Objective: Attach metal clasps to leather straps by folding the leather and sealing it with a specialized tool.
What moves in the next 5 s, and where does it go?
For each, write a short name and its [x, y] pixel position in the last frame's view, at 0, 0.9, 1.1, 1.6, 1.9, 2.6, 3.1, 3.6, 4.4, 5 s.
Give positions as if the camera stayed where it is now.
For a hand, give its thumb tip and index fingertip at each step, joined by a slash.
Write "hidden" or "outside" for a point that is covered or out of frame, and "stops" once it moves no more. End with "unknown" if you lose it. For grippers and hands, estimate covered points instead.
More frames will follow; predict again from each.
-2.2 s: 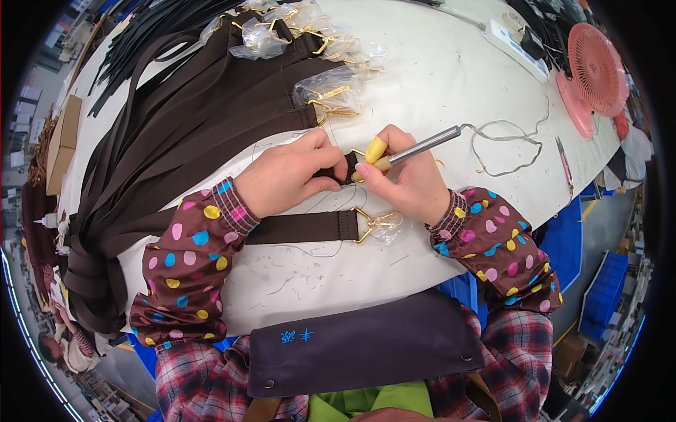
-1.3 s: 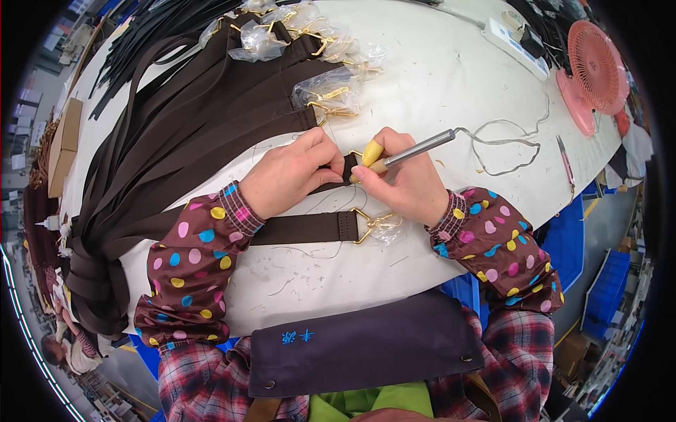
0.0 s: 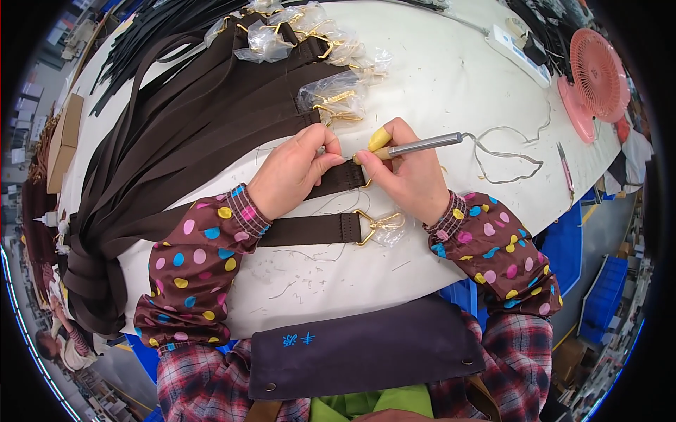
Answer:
corded metal heat pen: [410, 148] [409, 145] [408, 145] [404, 147] [406, 146] [443, 145] [447, 150] [419, 156] [407, 157] [406, 157]
brown strap with gold clasp: [340, 177] [339, 176] [340, 176] [339, 177] [335, 177] [332, 154] [332, 164] [339, 167] stops
left hand: [339, 160]/[328, 155] [332, 161]/[327, 152] [330, 160]/[329, 151] [329, 159]/[329, 152] [328, 156]/[325, 147] [313, 173]/[304, 146] [310, 173]/[303, 159] [332, 188]/[330, 165] [330, 172]/[322, 170] [329, 170]/[321, 166]
right hand: [359, 157]/[380, 151] [359, 156]/[377, 149] [359, 157]/[377, 149] [357, 159]/[373, 148] [356, 159]/[374, 147] [386, 147]/[401, 137] [384, 150]/[402, 139] [364, 168]/[380, 158] [356, 171]/[372, 162] [356, 169]/[371, 161]

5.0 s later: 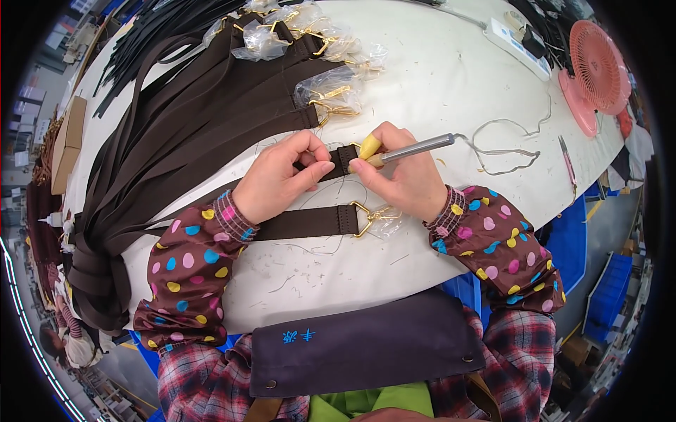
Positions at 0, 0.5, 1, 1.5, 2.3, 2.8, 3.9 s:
corded metal heat pen: [406, 151] [413, 143] [412, 143] [410, 145] [405, 137] stops
left hand: [329, 165]/[321, 162] [340, 168]/[342, 157] [340, 163]/[341, 156] [340, 161]/[340, 153] [340, 146]/[331, 144] unknown
right hand: [356, 164]/[371, 155] [363, 157]/[378, 150] [363, 156]/[378, 151] [360, 158]/[377, 150] [353, 149]/[375, 138] [354, 150]/[375, 139] [359, 146]/[379, 139]

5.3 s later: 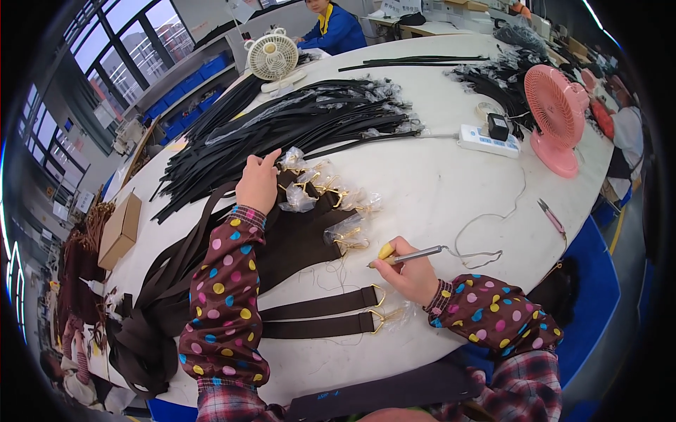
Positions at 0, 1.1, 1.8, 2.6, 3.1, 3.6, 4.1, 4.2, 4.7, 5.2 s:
corded metal heat pen: [408, 256] [405, 258] [407, 259] [414, 251] [411, 255] [426, 277] [404, 290] [403, 287] [412, 315] [399, 264]
brown strap with gold clasp: [346, 302] [346, 302] [355, 299] [361, 297] [347, 300] [356, 296] [356, 297] [354, 297] [358, 325] [359, 328]
brown strap with gold clasp: [341, 326] [341, 326] [341, 326] [341, 326] [341, 326] [341, 326] [341, 326] [341, 326] [353, 340] [350, 350]
left hand: [274, 172]/[277, 151] [284, 213]/[286, 195] [357, 296]/[350, 284] [359, 301]/[350, 288] [264, 223]/[252, 186] [351, 303]/[354, 275] [348, 286]/[342, 281] [334, 272]/[326, 270] [348, 338]/[344, 321] [325, 264]/[317, 256]
right hand: [375, 263]/[386, 257] [371, 266]/[384, 261] [374, 267]/[385, 260] [378, 259]/[389, 254] [377, 261]/[388, 255] [390, 270]/[391, 263] [388, 295]/[385, 279] [387, 292]/[385, 278] [392, 322]/[392, 308] [383, 262]/[377, 250]

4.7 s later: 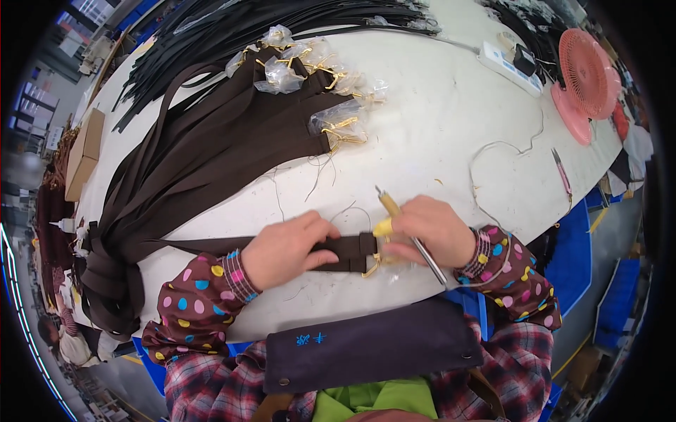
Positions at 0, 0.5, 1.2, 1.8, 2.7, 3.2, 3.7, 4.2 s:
corded metal heat pen: [414, 239] [406, 172] [402, 178] [407, 181] [412, 154] [405, 158] stops
brown strap with gold clasp: [340, 264] [338, 277] stops
brown strap with gold clasp: [311, 146] [317, 155] [345, 183] stops
left hand: [333, 258]/[329, 236] [308, 162]/[299, 151] [337, 192]/[339, 165] [344, 198]/[337, 189] [340, 197]/[336, 189] [342, 193]/[332, 187] stops
right hand: [388, 244]/[392, 228] [384, 167]/[381, 150] [381, 183]/[381, 161] [376, 173]/[376, 157] [364, 176]/[378, 166] [360, 180]/[378, 170] stops

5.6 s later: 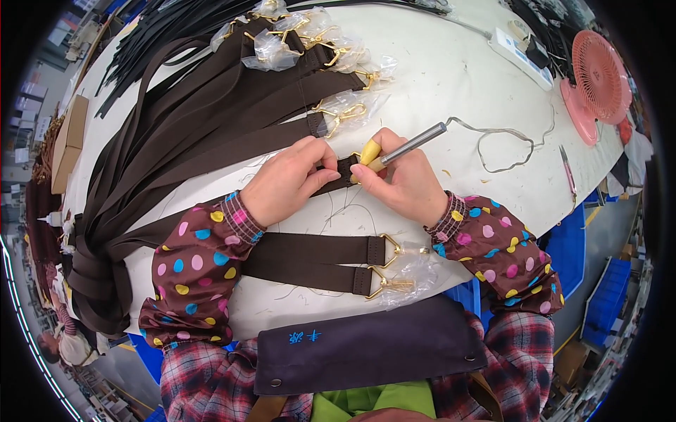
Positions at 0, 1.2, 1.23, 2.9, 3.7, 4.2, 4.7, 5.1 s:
corded metal heat pen: [402, 150] [406, 142] [405, 142] [401, 142] [428, 146] [412, 157] [408, 159] [406, 160]
left hand: [334, 178]/[325, 168] [332, 148]/[323, 147] [332, 147]/[323, 147] unknown
right hand: [353, 170]/[375, 158] [355, 156]/[374, 143] [355, 155]/[374, 143] [351, 157]/[369, 146] [377, 156]/[388, 147] [360, 177]/[376, 163] stops

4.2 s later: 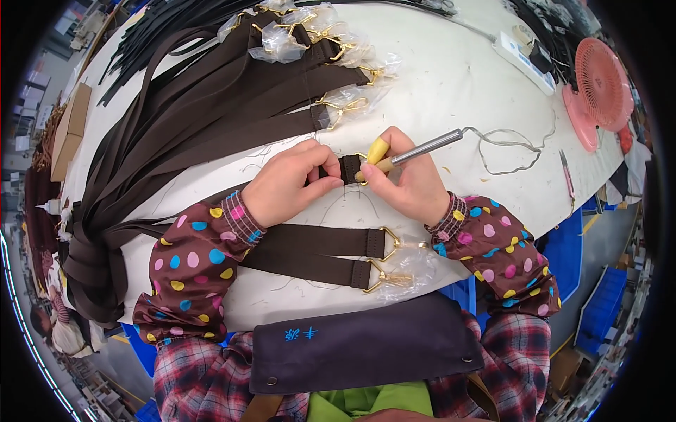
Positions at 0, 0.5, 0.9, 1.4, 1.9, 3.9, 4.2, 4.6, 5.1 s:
left hand: [335, 185]/[329, 177] [334, 185]/[328, 176] [335, 184]/[328, 177] [334, 183]/[327, 175] [336, 179]/[339, 163] [338, 151]/[331, 148] [337, 149]/[329, 145] [333, 162]/[331, 151] [338, 154]/[332, 148]
right hand: [361, 170]/[377, 158] [358, 172]/[376, 159] [357, 174]/[375, 160] [356, 173]/[374, 159] [367, 165]/[384, 156] [358, 154]/[373, 146] [358, 153]/[376, 145] stops

